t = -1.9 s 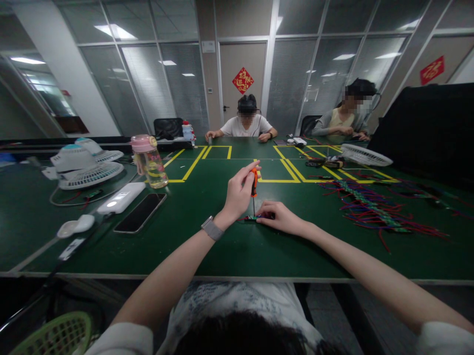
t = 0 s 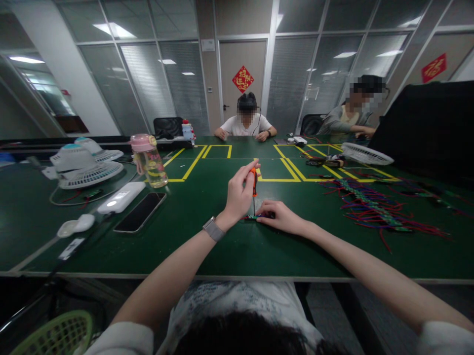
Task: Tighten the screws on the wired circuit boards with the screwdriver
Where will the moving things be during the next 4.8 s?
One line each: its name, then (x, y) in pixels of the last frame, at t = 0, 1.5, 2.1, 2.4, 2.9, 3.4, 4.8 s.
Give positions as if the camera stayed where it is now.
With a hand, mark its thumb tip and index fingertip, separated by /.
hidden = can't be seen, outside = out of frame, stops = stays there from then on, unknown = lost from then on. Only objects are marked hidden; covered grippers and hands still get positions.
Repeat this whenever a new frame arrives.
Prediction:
left hand: (254, 173)/(262, 161) (265, 178)/(266, 170) (259, 174)/(263, 170) (253, 172)/(261, 165) (251, 172)/(261, 164) (251, 172)/(260, 162) (260, 176)/(263, 165)

